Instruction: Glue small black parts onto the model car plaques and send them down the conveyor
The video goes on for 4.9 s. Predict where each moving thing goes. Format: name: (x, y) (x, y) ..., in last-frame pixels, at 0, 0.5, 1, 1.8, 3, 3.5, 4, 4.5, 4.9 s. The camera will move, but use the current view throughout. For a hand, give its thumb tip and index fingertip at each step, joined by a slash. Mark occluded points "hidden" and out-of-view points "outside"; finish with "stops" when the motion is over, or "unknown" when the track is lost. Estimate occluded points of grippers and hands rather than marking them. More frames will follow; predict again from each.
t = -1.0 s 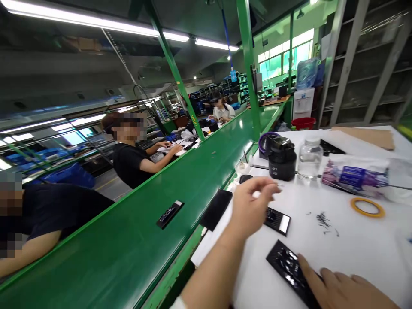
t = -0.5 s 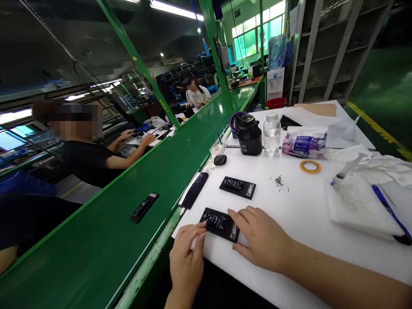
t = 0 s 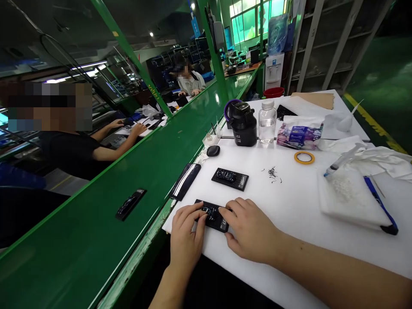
black model car plaque: (212, 216) (210, 214) (213, 189) (214, 179) stops
black model car plaque: (230, 179) (230, 179) (235, 165) (210, 230) (206, 232) (206, 231) (207, 226) stops
left hand: (202, 216)/(206, 215) (203, 235)/(207, 234) (214, 204)/(217, 206) (203, 232)/(208, 231) (204, 231)/(199, 212) (203, 232)/(199, 211) (205, 226)/(201, 207) stops
right hand: (229, 233)/(220, 214) (240, 191)/(241, 173) (246, 176)/(254, 163) (225, 250)/(217, 224) (226, 246)/(210, 237) (227, 247)/(210, 236) (227, 245)/(213, 232) stops

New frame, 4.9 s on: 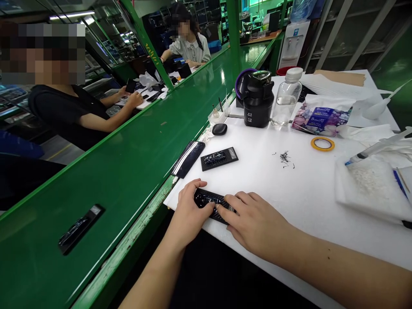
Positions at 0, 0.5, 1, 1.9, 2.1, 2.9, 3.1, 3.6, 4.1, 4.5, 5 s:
left hand: (209, 202)/(207, 185) (211, 217)/(215, 208) (205, 203)/(204, 192) (211, 201)/(206, 188) (211, 202)/(207, 191) (211, 201)/(207, 194) (211, 200)/(208, 194) (211, 201)/(207, 194) (210, 199)/(204, 187) (212, 200)/(203, 187) (207, 200)/(196, 183)

